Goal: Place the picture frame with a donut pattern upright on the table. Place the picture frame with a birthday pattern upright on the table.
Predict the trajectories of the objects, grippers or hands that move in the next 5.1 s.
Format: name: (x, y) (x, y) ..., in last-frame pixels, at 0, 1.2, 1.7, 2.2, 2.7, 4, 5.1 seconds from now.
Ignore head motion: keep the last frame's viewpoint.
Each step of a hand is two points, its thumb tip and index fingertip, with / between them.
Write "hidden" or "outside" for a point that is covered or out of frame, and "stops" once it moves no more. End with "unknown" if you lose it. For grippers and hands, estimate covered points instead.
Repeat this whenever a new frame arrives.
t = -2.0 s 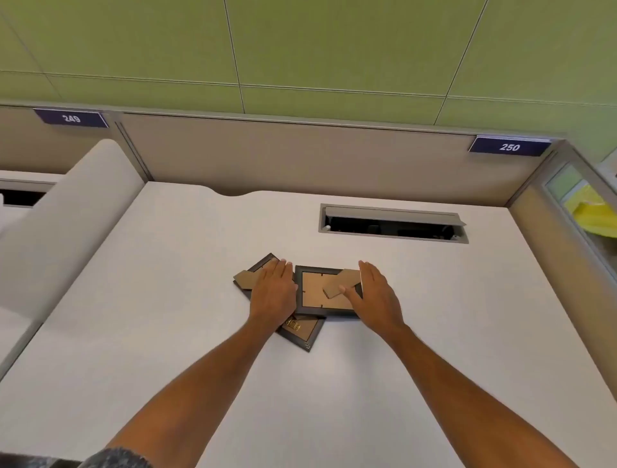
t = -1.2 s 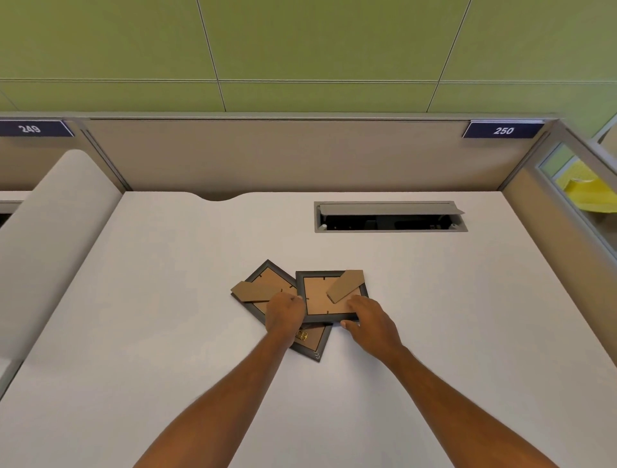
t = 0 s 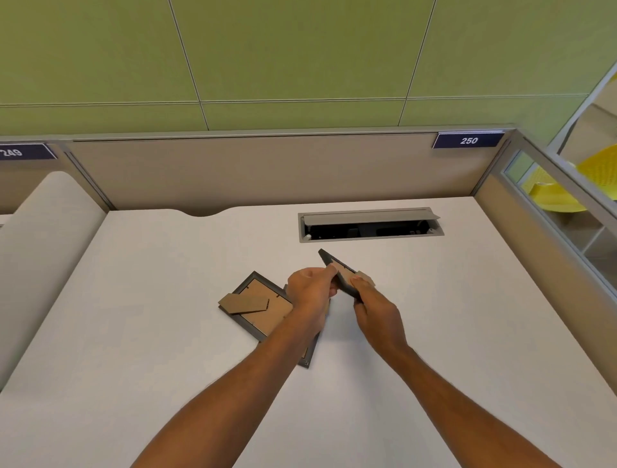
brown picture frame with donut pattern: (343, 275) (374, 296) (402, 280) (402, 270) stops
left hand: (332, 270)/(331, 275) (339, 297)/(346, 297) (370, 283)/(371, 279) (373, 275)/(371, 270) (369, 277)/(369, 270) (331, 299)/(342, 302) (239, 338)/(246, 339)
right hand: (357, 299)/(357, 279) (393, 278)/(389, 276) (443, 242)/(410, 261) (434, 234)/(407, 247) (434, 235)/(405, 247) (425, 275)/(409, 301) (298, 286)/(306, 304)

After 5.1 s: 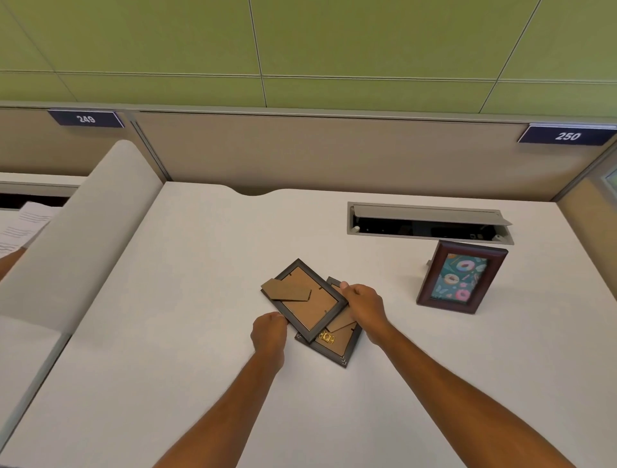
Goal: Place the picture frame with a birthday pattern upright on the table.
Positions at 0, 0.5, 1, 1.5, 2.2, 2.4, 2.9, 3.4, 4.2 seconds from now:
brown picture frame with birthday pattern: (305, 299) (303, 296) (305, 285) (327, 288) (330, 276) (328, 274) (322, 279) (305, 276) (288, 261)
left hand: (279, 325)/(286, 328) (287, 307)/(290, 317) (283, 294)/(286, 296) (295, 292)/(299, 294) (289, 257)/(299, 287) (287, 252)/(300, 281) (286, 257)/(308, 267) (264, 250)/(293, 266) (251, 237)/(279, 251)
right hand: (345, 283)/(351, 303) (344, 284)/(356, 304) (356, 309)/(347, 286) (348, 299)/(342, 271) (353, 284)/(347, 266) (350, 279)/(348, 264) (341, 280)/(338, 267) (325, 275)/(321, 263) (314, 227)/(300, 243)

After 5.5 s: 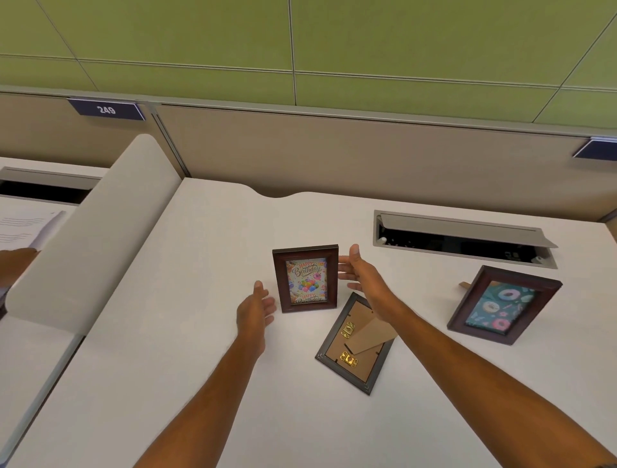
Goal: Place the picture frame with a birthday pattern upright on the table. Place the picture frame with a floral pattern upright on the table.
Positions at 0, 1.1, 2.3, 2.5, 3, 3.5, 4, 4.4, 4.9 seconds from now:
black picture frame with floral pattern: (358, 343) (358, 343) (366, 341) (369, 340) (384, 339) (396, 317) (395, 314) (398, 313) (400, 304)
left hand: (261, 286)/(272, 297) (322, 345)/(322, 363) (336, 347)/(339, 356) (339, 342)/(342, 352) (356, 333)/(353, 338) (359, 306)/(363, 312) (366, 312)/(370, 305) (369, 313)/(376, 305) (370, 305)/(378, 295)
right hand: (353, 249)/(334, 261) (365, 384)/(379, 346) (370, 400)/(391, 344) (383, 391)/(396, 344) (419, 362)/(408, 334) (418, 332)/(417, 319) (419, 321)/(417, 306) (417, 307)/(416, 299) (433, 277)/(412, 283)

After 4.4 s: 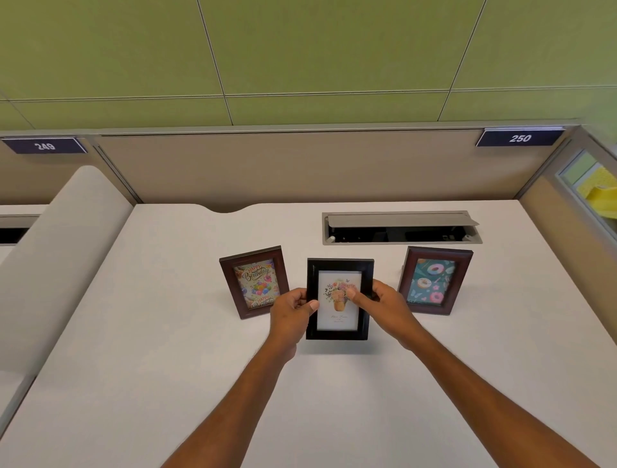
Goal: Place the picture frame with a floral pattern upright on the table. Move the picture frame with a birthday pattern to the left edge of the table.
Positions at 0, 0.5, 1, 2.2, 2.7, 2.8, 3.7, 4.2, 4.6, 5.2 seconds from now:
brown picture frame with birthday pattern: (256, 283) (256, 283) (256, 283) (256, 283) (256, 283) (256, 283) (256, 283) (256, 282) (236, 272) (167, 232)
black picture frame with floral pattern: (339, 299) (341, 291) (342, 276) (347, 273) stops
left hand: (315, 303)/(319, 295) (316, 297)/(322, 287) (317, 284)/(322, 276) (315, 298)/(315, 290) (289, 329)/(296, 329) (281, 332)/(289, 332) (213, 284)/(224, 295) (220, 262)/(246, 266) (195, 254)/(222, 254) (119, 216)/(149, 215)
right hand: (349, 289)/(351, 283) (362, 261)/(349, 271) (371, 245)/(354, 255) (376, 263)/(368, 261) (367, 301)/(365, 299) (360, 303)/(355, 304) (281, 261)/(281, 263) (277, 243)/(266, 259) (258, 234)/(247, 248) (186, 195)/(174, 213)

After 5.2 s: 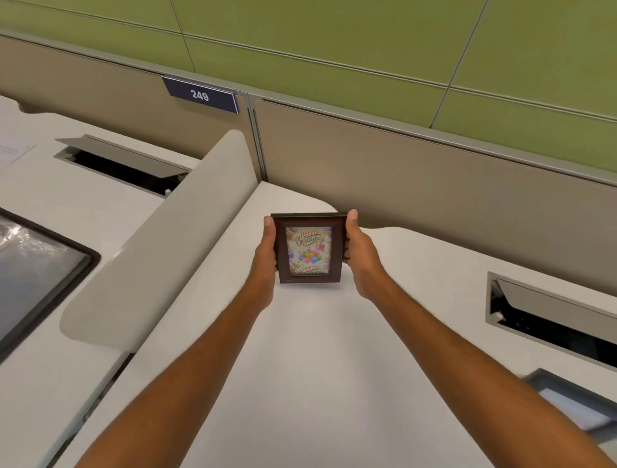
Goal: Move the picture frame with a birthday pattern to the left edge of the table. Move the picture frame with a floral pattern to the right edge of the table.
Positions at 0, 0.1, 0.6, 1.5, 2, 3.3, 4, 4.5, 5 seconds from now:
brown picture frame with birthday pattern: (309, 248) (300, 236) (272, 188) (269, 180) stops
black picture frame with floral pattern: (574, 409) (574, 409) (574, 409) (574, 409) (574, 409) (574, 409) (559, 426) (554, 425) (605, 413)
left hand: (269, 217)/(298, 223) (261, 203)/(290, 209) (238, 161)/(263, 165) (239, 170)/(255, 179) (249, 241)/(252, 244) (488, 433)/(491, 425) (513, 392)/(513, 384) (508, 390)/(512, 385) (543, 372)/(550, 364)
right hand: (351, 212)/(325, 228) (338, 198)/(315, 214) (302, 153)/(283, 171) (300, 145)/(283, 162) (332, 207)/(313, 227) outside outside/(600, 402) outside/(598, 405) outside

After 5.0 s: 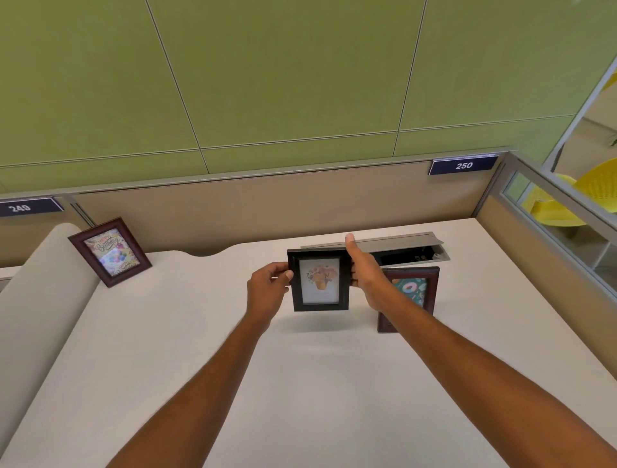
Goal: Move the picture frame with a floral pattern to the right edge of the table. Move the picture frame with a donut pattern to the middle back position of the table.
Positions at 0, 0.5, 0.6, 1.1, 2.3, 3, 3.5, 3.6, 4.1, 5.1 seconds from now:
black picture frame with floral pattern: (320, 280) (368, 229) (394, 222) (473, 210) (476, 218) stops
left hand: (286, 275)/(291, 270) (336, 221)/(340, 214) (358, 214)/(362, 208) (443, 200)/(448, 196) (455, 204)/(463, 202) (450, 201)/(454, 198) (442, 181)/(453, 179) (439, 183)/(448, 180) (391, 216)/(399, 220) (372, 268)/(389, 281)
right hand: (347, 235)/(338, 253) (412, 178)/(393, 201) (435, 172)/(411, 195) (521, 166)/(496, 184) (513, 187)/(498, 199) (515, 190)/(500, 204) (511, 214)/(495, 227) (504, 219)/(491, 233) (458, 240)/(441, 256) (430, 259)/(404, 276)

